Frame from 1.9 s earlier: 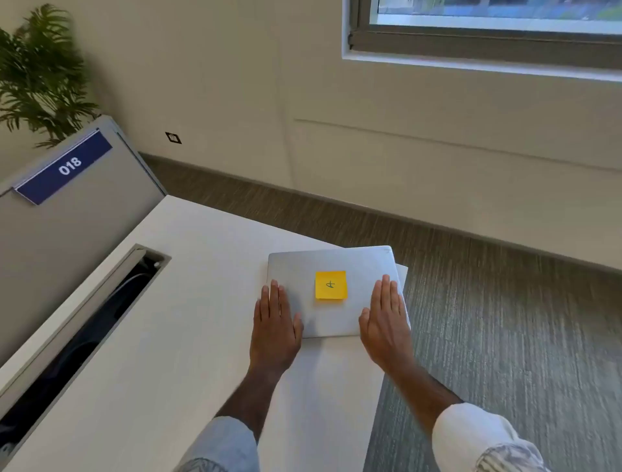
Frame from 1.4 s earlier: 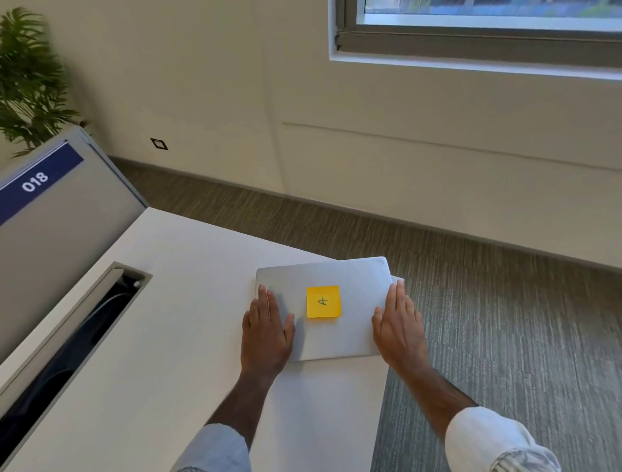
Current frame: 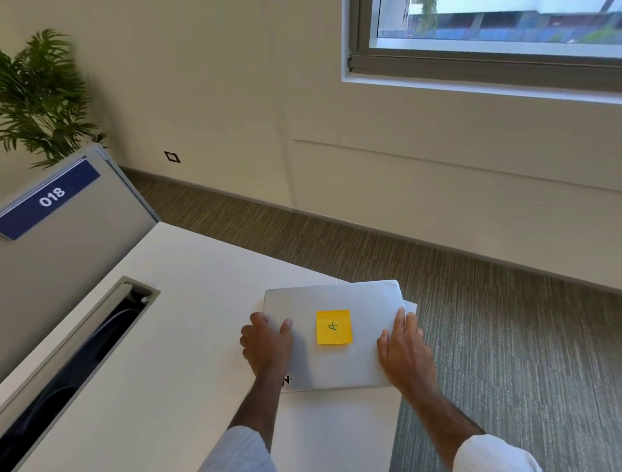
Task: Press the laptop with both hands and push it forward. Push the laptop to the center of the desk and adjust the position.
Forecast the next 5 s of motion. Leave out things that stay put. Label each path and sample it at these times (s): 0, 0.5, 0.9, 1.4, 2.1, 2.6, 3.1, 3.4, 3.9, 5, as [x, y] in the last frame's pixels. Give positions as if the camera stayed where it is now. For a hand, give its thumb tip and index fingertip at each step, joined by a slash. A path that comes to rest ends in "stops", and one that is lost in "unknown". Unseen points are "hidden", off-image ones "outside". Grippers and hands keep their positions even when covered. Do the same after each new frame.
silver laptop with yellow sticky note: [335, 334] [337, 334] [338, 341] [321, 349] [290, 367] [251, 392] [195, 440] outside outside outside
left hand: [289, 322]/[269, 324] [288, 320]/[275, 333] [290, 328]/[277, 340] [271, 339]/[257, 319] [234, 361]/[220, 340] [190, 394]/[174, 371] [121, 456]/[103, 432] outside outside outside
right hand: [386, 338]/[405, 319] [385, 335]/[410, 308] [390, 325]/[416, 306] [372, 327]/[391, 301] [340, 340]/[361, 311] [301, 358]/[323, 324] [248, 394]/[270, 351] [210, 425]/[234, 376] outside/[147, 437] outside

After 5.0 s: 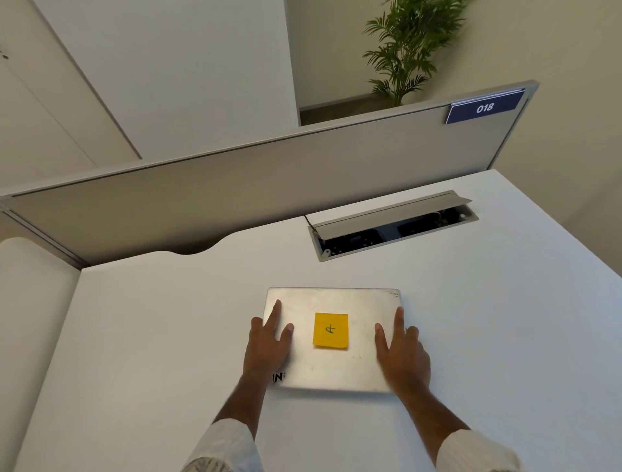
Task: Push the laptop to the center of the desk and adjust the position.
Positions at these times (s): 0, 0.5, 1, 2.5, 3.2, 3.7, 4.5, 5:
left hand: [289, 324]/[274, 300] [290, 331]/[277, 306] [290, 335]/[278, 311] [290, 341]/[278, 321] [291, 335]/[275, 312] [303, 339]/[279, 319] [316, 337]/[276, 319] [316, 337]/[272, 316]
right hand: [380, 328]/[403, 310] [380, 335]/[404, 318] [384, 340]/[405, 322] [383, 347]/[407, 328] [385, 339]/[408, 318] [379, 341]/[403, 322] [388, 333]/[403, 317] [387, 328]/[402, 307]

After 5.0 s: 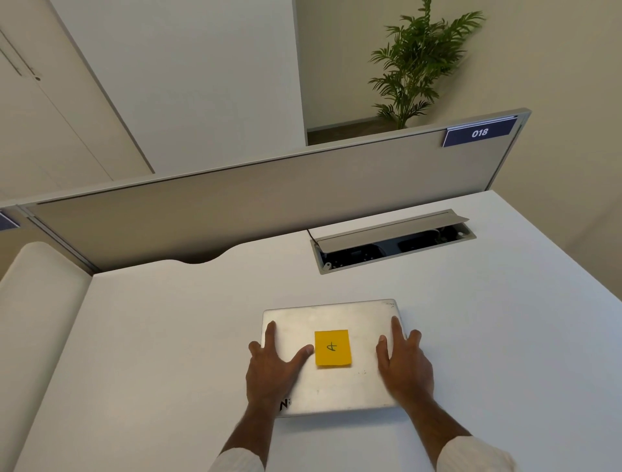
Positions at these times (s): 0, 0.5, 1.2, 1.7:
silver laptop with yellow sticky note: [333, 356] [317, 365] [314, 372] [314, 373]
left hand: [313, 345]/[272, 324] [295, 359]/[250, 342] [286, 369]/[245, 352] [285, 370]/[244, 351]
right hand: [383, 339]/[398, 320] [366, 337]/[377, 316] [360, 345]/[369, 323] [356, 348]/[366, 326]

